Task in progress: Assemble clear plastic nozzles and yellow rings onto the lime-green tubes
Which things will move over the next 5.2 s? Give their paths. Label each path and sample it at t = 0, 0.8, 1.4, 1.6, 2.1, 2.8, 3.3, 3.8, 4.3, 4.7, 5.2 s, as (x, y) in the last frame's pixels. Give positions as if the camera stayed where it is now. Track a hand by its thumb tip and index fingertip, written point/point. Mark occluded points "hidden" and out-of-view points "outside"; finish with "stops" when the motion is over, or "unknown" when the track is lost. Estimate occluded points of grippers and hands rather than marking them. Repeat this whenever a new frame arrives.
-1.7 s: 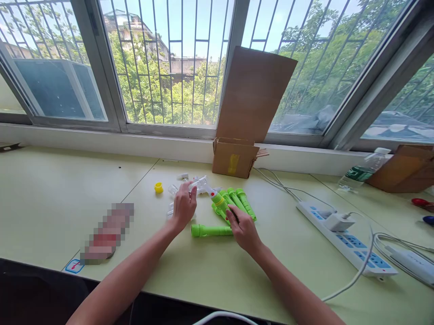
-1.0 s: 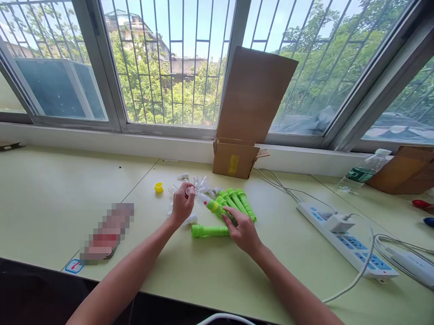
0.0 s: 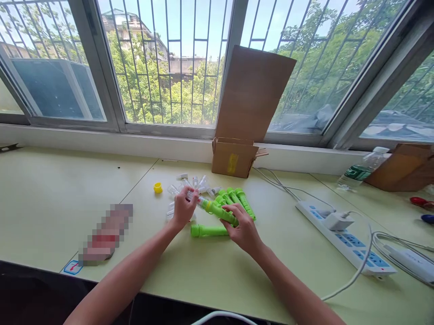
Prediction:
left hand: (198, 191)/(196, 196) (197, 191)/(196, 196) (198, 192)/(197, 197) (198, 192)/(197, 197) (198, 192)/(198, 198) (197, 191)/(197, 195) (197, 192)/(195, 203) (198, 193)/(196, 203) (200, 192)/(199, 202) (201, 192)/(199, 202) (199, 193)/(193, 205)
right hand: (224, 219)/(222, 209) (222, 220)/(221, 207) (219, 222)/(219, 208) (221, 220)/(221, 208) (218, 222)/(218, 214) (221, 219)/(219, 211) (221, 221)/(219, 212) (219, 220)/(218, 217) (225, 217)/(219, 210) (226, 217)/(220, 210) (223, 221)/(216, 212)

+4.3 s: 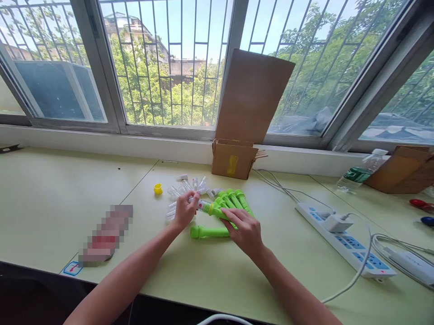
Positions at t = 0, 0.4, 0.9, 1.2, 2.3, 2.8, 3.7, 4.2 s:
left hand: (200, 193)/(198, 203) (200, 193)/(198, 203) (198, 194)/(193, 207) (198, 194)/(191, 207) (201, 194)/(198, 207) (199, 195)/(192, 209) (198, 195)/(191, 209) (202, 195)/(195, 210)
right hand: (224, 218)/(219, 211) (226, 219)/(219, 211) (222, 223)/(216, 214) (220, 224)/(215, 214) (226, 219)/(218, 211) (218, 225)/(214, 213) (215, 226)/(212, 214) (225, 220)/(216, 212)

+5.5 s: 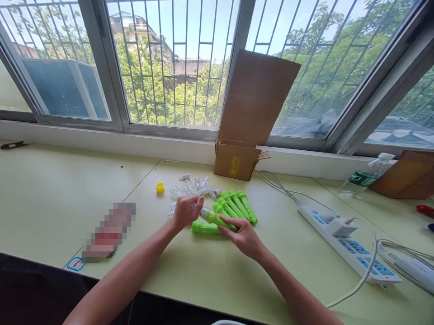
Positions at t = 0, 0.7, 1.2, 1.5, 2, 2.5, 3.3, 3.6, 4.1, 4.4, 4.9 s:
lime-green tube: (223, 223) (224, 222) (226, 230) (229, 233) (224, 218) (224, 223) (226, 230) (225, 221) (246, 203) (257, 200) (267, 206)
clear plastic nozzle: (203, 212) (204, 212) (207, 219) (209, 221) (206, 211) (205, 213) (207, 218) (205, 210) (235, 179) (246, 179) (257, 190)
left hand: (204, 199)/(196, 212) (203, 197)/(193, 211) (207, 204)/(197, 218) (209, 208)/(196, 220) (205, 198)/(200, 211) (203, 198)/(194, 213) (205, 205)/(196, 219) (205, 202)/(204, 203) (208, 202)/(208, 191) (208, 202)/(209, 203) (207, 202)/(209, 203)
right hand: (219, 227)/(215, 217) (220, 226)/(216, 214) (223, 233)/(213, 226) (226, 236)/(214, 231) (223, 223)/(218, 213) (220, 229)/(214, 215) (220, 232)/(211, 224) (221, 226)/(216, 215) (244, 207)/(245, 194) (257, 203)/(259, 194) (266, 208)/(266, 205)

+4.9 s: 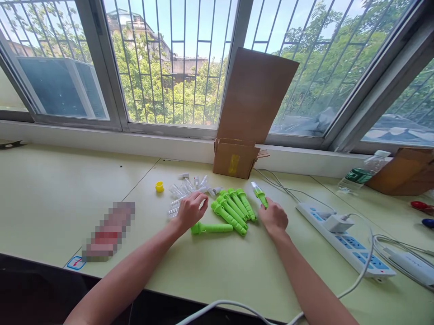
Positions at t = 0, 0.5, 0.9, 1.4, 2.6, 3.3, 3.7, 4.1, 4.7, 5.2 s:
lime-green tube: (212, 228) (212, 228) (212, 228) (212, 228) (212, 228) (212, 228) (212, 228) (214, 228) (218, 229) (215, 212)
left hand: (206, 201)/(208, 201) (206, 202)/(208, 203) (207, 202)/(209, 204) (207, 195)/(207, 197) (206, 193)/(206, 197) (210, 200)/(207, 201) (212, 209)/(212, 210) (226, 236)/(216, 225) (219, 235)/(217, 231) (218, 218)/(218, 213)
right hand: (264, 206)/(265, 203) (263, 208)/(264, 204) (262, 208)/(263, 203) (261, 206)/(263, 206) (261, 205)/(262, 204) (261, 205)/(262, 202) (260, 203)/(262, 200) (260, 202)/(262, 197) (259, 200)/(262, 194) (247, 201)/(247, 191)

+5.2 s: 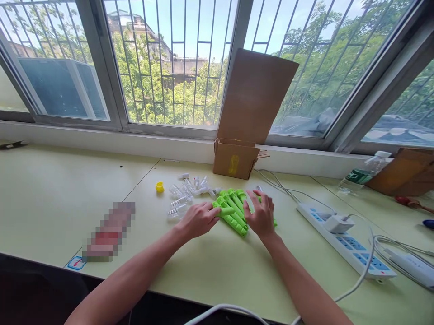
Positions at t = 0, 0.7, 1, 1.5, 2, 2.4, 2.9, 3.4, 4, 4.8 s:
lime-green tube: (216, 212) (219, 211) (224, 207) (225, 203) stops
yellow ring: (159, 186) (159, 186) (159, 186) (159, 186) (157, 185) (156, 185) (157, 186) (157, 185) (158, 185) (184, 176)
left hand: (219, 219)/(219, 214) (222, 219)/(221, 213) (206, 200)/(205, 196) (183, 187)/(179, 185) (177, 187)/(172, 186) (177, 186)/(171, 186) (177, 186)/(172, 186) (179, 187)/(172, 186) (178, 187)/(171, 185) (189, 187)/(195, 179)
right hand: (247, 202)/(247, 191) (224, 217)/(219, 210) (230, 212)/(226, 204) (233, 209)/(230, 202) stops

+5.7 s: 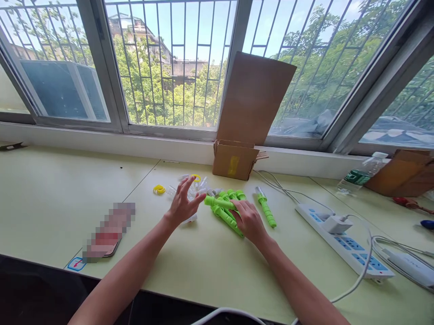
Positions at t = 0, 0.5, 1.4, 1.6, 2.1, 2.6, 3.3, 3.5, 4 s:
yellow ring: (196, 178) (198, 185) (202, 193) (202, 194) (207, 201) (208, 199) (207, 196) stops
left hand: (196, 195)/(209, 195) (200, 198)/(212, 198) (198, 194)/(205, 194) (198, 193)/(204, 193) (203, 198)/(209, 198) (209, 204)/(210, 197) stops

